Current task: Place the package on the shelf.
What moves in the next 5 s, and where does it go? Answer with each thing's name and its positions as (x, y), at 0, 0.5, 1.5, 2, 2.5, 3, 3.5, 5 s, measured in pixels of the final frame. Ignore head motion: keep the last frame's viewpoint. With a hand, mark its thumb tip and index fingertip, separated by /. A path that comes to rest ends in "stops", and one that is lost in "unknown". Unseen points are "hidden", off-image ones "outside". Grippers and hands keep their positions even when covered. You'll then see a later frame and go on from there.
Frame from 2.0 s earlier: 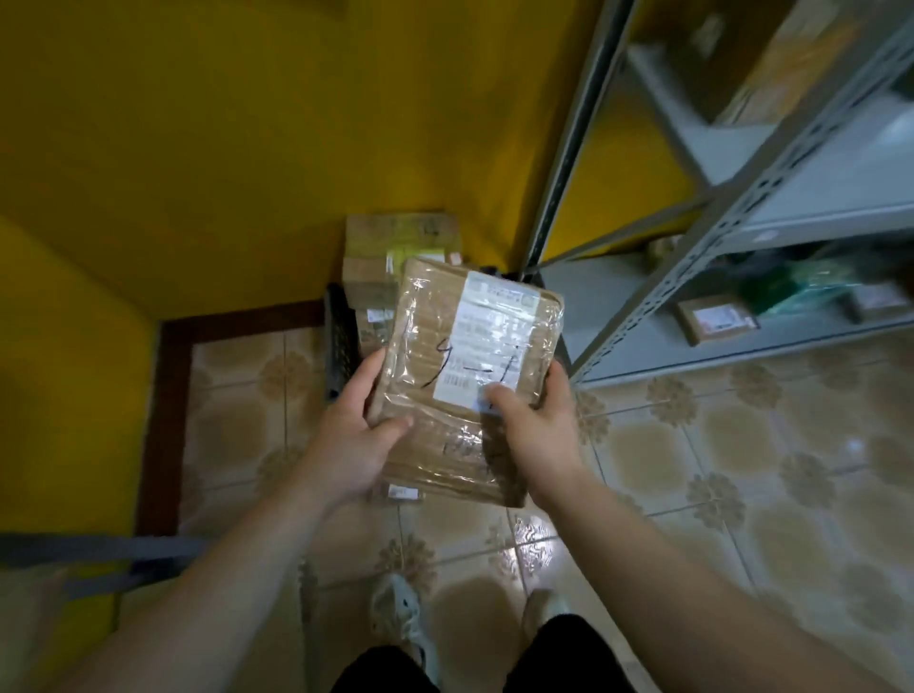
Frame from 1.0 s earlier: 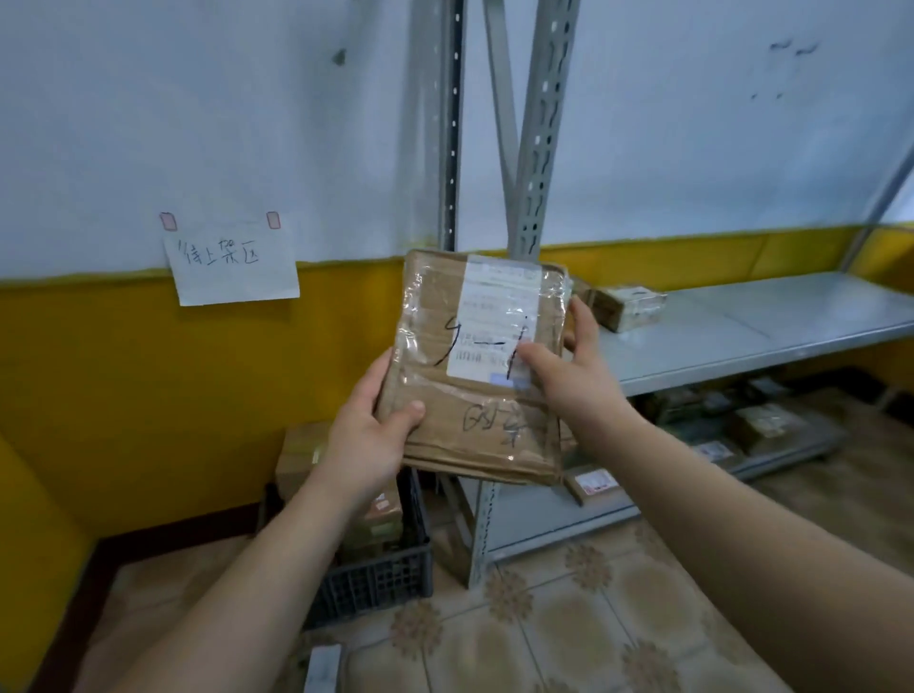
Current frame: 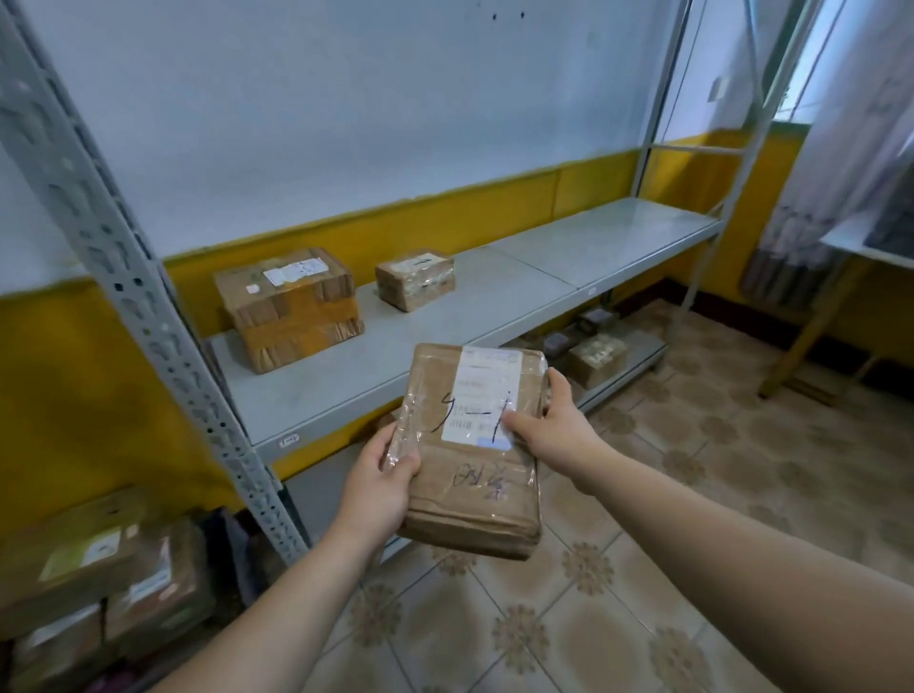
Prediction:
clear-taped cardboard box marked 1-6: (473, 446) (444, 465) (373, 497) (366, 487) (343, 483) (338, 471) stops
left hand: (416, 444)/(409, 413) (399, 444)/(391, 430) (353, 498)/(349, 486) (401, 497)/(375, 477) (368, 495)/(351, 471) (358, 480)/(345, 459) (367, 474)/(350, 455) (391, 692)/(293, 576)
right hand: (504, 413)/(549, 362) (463, 423)/(493, 399) (390, 472)/(401, 448) (399, 475)/(400, 460) (395, 519)/(390, 496) (393, 517)/(389, 493) (401, 495)/(402, 474) (491, 506)/(460, 391)

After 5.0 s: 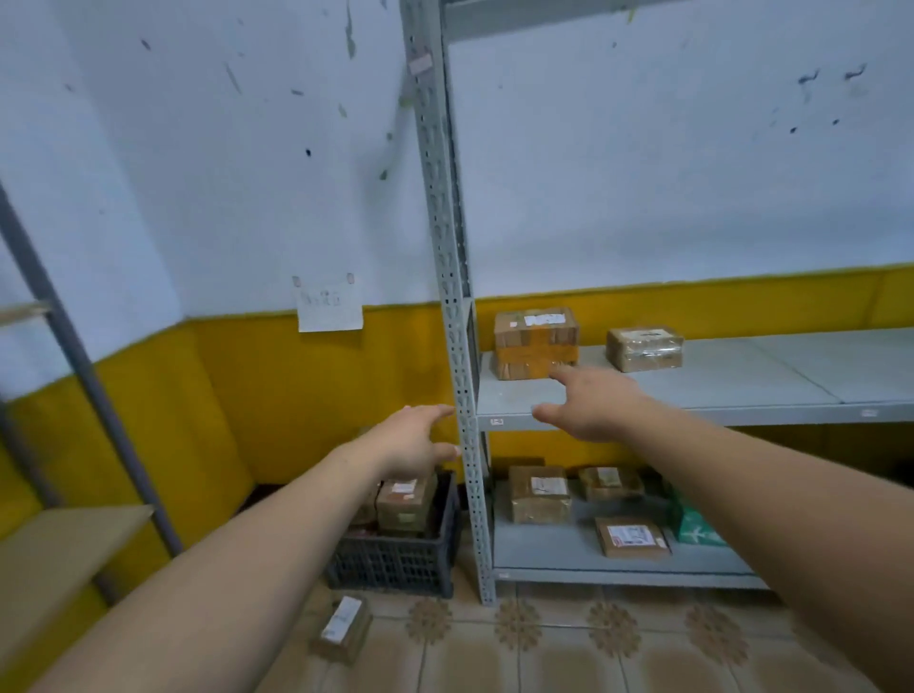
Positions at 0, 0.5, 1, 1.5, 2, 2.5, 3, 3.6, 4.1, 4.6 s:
yellow-taped cardboard box marked 1-5: (396, 451) (396, 451) (396, 451) (396, 451) (396, 451) (396, 451) (394, 466) (381, 450) (345, 363) (327, 284)
left hand: (461, 447)/(451, 400) (262, 478)/(263, 425) (267, 479)/(261, 448) (279, 438)/(275, 421) (304, 406)/(309, 396) (344, 420)/(341, 418) (368, 441)/(358, 437) (343, 434)/(337, 419) (294, 357)/(284, 324) (258, 289)/(247, 253)
right hand: (528, 404)/(550, 366) (329, 416)/(363, 376) (299, 400)/(319, 374) (324, 378)/(343, 361) (354, 373)/(377, 364) (388, 390)/(403, 390) (401, 431)/(414, 424) (391, 416)/(410, 405) (348, 338)/(376, 316) (326, 262)/(354, 227)

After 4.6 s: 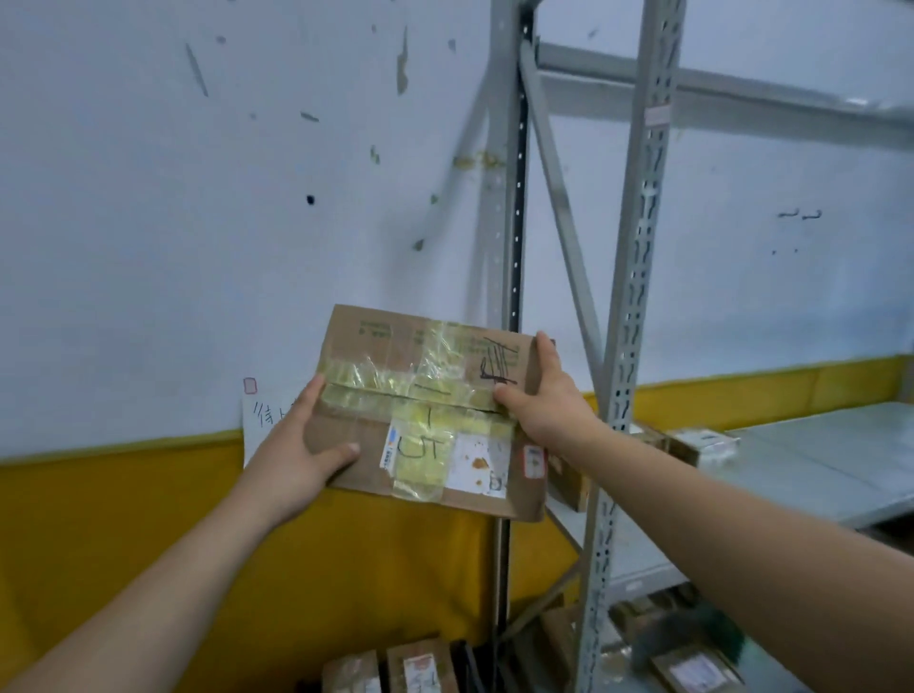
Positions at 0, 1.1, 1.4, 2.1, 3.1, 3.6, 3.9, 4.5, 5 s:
yellow-taped cardboard box marked 1-5: (431, 412) outside outside outside outside outside outside (909, 355) (862, 407)
left hand: (359, 440)/(323, 365) (845, 584)/(743, 465) outside/(870, 459) outside outside outside outside (877, 359)/(857, 340) (851, 403)/(826, 393)
right hand: (499, 384)/(543, 325) outside outside outside outside outside outside outside (878, 396)/(869, 382)

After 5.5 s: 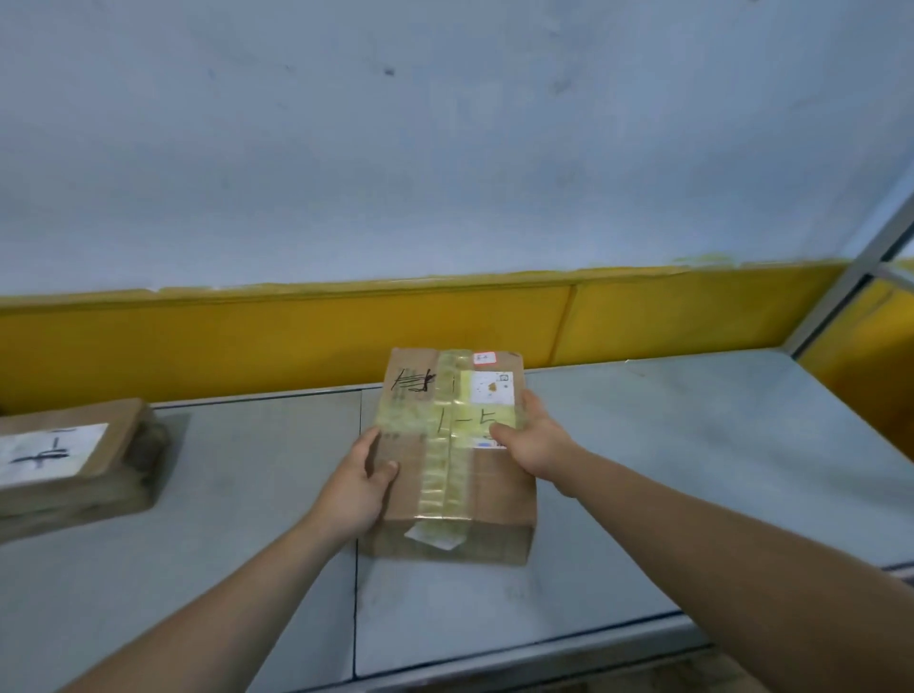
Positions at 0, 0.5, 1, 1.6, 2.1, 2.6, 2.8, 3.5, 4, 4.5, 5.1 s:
yellow-taped cardboard box marked 1-5: (453, 447) (460, 436) (470, 422) (466, 418) (482, 407) (485, 397) (496, 397) (500, 392) (508, 396) (507, 405) (507, 405)
left hand: (393, 455)/(380, 421) (436, 437)/(407, 411) (469, 428)/(420, 392) (524, 462)/(471, 396) (463, 473)/(470, 399) (479, 457)/(481, 395) (483, 460)/(493, 397) (500, 448)/(489, 389) (502, 452)/(489, 388) (439, 476)/(425, 397) outside
right hand: (497, 424)/(506, 388) (521, 395)/(524, 387) (537, 467)/(537, 424) (554, 477)/(555, 438) (567, 480)/(580, 439) (569, 480)/(581, 439) (569, 480)/(580, 440) (568, 480)/(581, 440) (571, 483)/(577, 442) (570, 383)/(582, 346) outside

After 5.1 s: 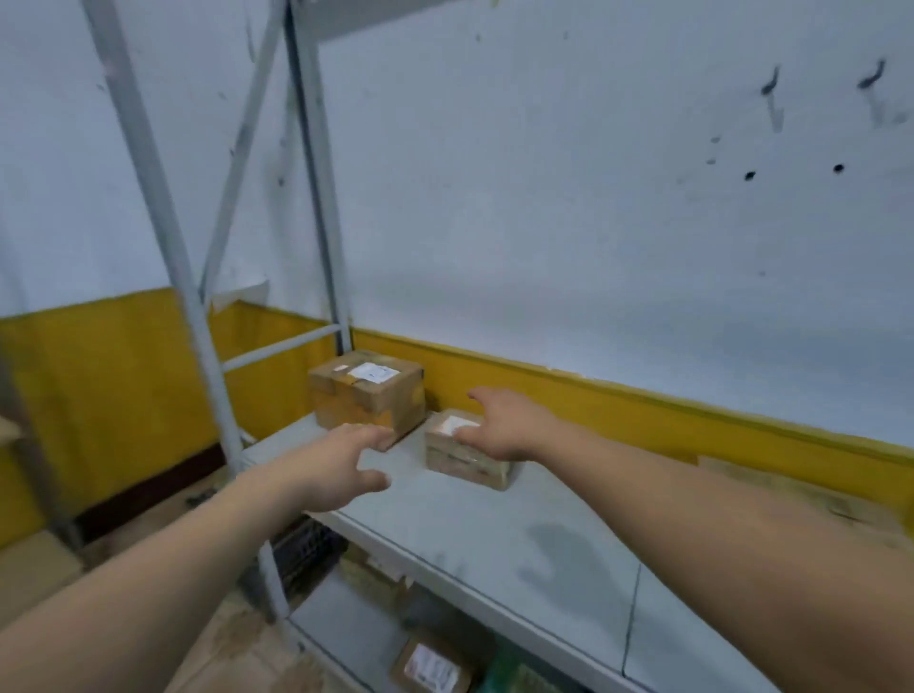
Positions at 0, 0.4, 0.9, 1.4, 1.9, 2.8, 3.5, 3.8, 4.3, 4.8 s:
cardboard box with white label and red-edged stickers: hidden hidden (269, 506) (269, 506) (269, 506) (269, 506) (269, 506) (274, 503) (279, 501) (256, 432)
left hand: (393, 473)/(396, 423) (215, 515)/(216, 476) (85, 516)/(82, 487) (19, 484)/(32, 464) (59, 445)/(70, 434) (146, 418)/(163, 414) (236, 467)/(250, 463) (245, 490)/(262, 475) (253, 476)/(262, 482) (225, 427)/(244, 413)
right hand: (450, 428)/(468, 392) (264, 443)/(283, 408) (126, 441)/(144, 412) (80, 426)/(111, 408) (138, 403)/(167, 395) (213, 406)/(238, 408) (283, 457)/(298, 460) (290, 479)/(307, 480) (298, 476)/(314, 475) (272, 406)/(297, 403)

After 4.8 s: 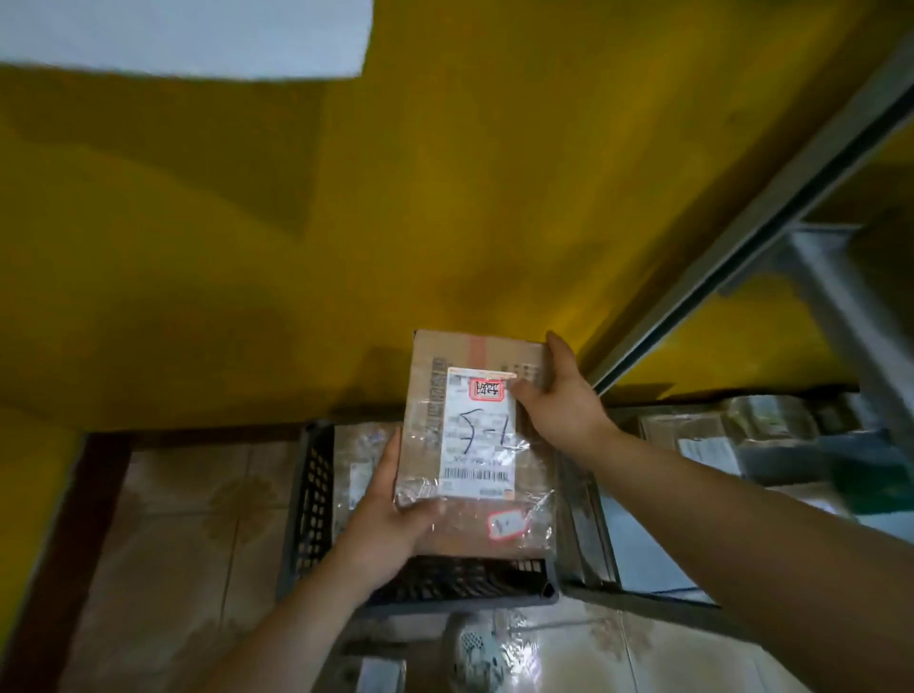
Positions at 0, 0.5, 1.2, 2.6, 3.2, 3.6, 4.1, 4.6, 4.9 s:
cardboard box with white label and red-edged stickers: (478, 443) hidden hidden hidden hidden hidden hidden outside outside

